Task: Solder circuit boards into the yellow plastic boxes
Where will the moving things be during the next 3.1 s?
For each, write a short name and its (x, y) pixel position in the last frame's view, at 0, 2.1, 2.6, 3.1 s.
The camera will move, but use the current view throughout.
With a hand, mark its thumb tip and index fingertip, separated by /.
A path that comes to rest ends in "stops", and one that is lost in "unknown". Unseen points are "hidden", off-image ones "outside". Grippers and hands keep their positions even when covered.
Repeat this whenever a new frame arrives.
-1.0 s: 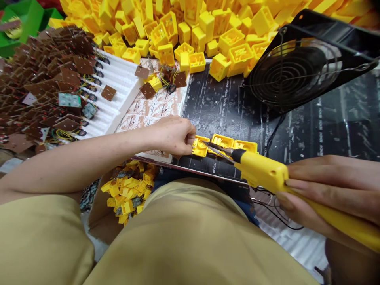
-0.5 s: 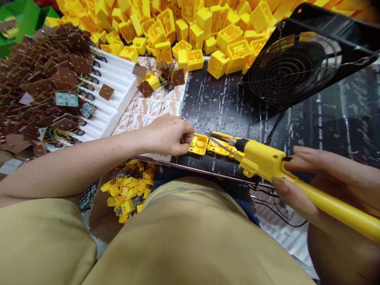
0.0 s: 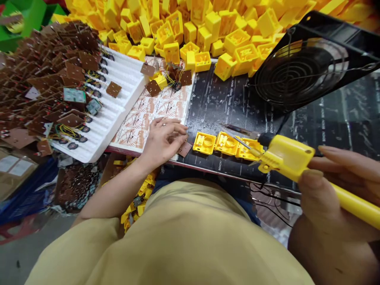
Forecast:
yellow soldering gun: (289, 158) (273, 160) hidden hidden
small wired circuit board: (186, 78) (186, 78) (186, 78) (202, 90)
left hand: (185, 137)/(182, 138) (193, 139)/(194, 141) (181, 69)/(174, 73) (200, 82)/(185, 87)
right hand: (283, 168)/(320, 152) (274, 179)/(283, 160) unknown

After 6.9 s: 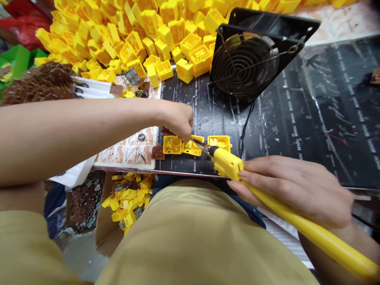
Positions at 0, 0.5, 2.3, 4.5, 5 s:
yellow soldering gun: (229, 164) (226, 164) (247, 169) hidden hidden
left hand: (182, 138)/(179, 142) (182, 139)/(179, 141) (184, 143)/(181, 147) (186, 147)/(181, 152) (186, 148)/(181, 152)
right hand: (233, 180)/(243, 182) (231, 179)/(241, 180) (248, 185)/(254, 175) unknown

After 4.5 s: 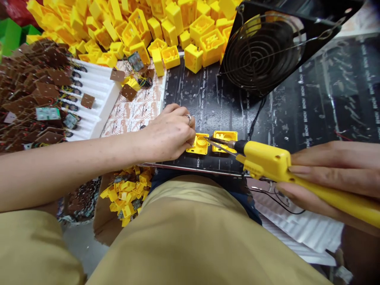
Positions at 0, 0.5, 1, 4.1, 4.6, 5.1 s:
yellow soldering gun: hidden hidden (276, 132) hidden (310, 176) (253, 181)
yellow plastic box: (225, 142) (225, 142) (225, 142) (225, 142) (225, 142) (200, 143)
small wired circuit board: (136, 62) (136, 62) (136, 62) (138, 152) hidden hidden
left hand: (191, 141)/(185, 146) (191, 142)/(185, 146) (184, 160)/(190, 145) (150, 149)/(154, 145) (174, 146)/(178, 147) (181, 146)/(182, 149)

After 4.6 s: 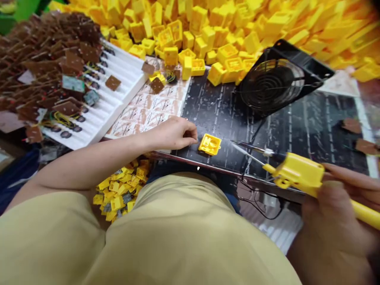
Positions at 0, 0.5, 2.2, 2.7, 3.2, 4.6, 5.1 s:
yellow soldering gun: (300, 174) (266, 172) hidden hidden (259, 167) hidden hidden
left hand: (191, 141)/(193, 144) (197, 143)/(196, 146) (201, 136)/(199, 138) (201, 136)/(202, 138) (202, 136)/(202, 139) (204, 138)/(201, 140) (223, 83)/(235, 57)
right hand: (312, 184)/(331, 168) (267, 185)/(282, 178) unknown

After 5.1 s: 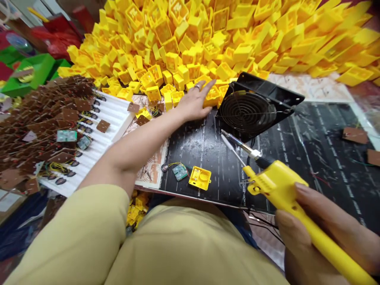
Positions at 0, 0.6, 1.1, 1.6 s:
yellow soldering gun: hidden (274, 154) (203, 128) (205, 130)
left hand: (207, 108)/(212, 85) (185, 161)/(190, 126) (167, 148)/(181, 138) (178, 158)/(183, 143)

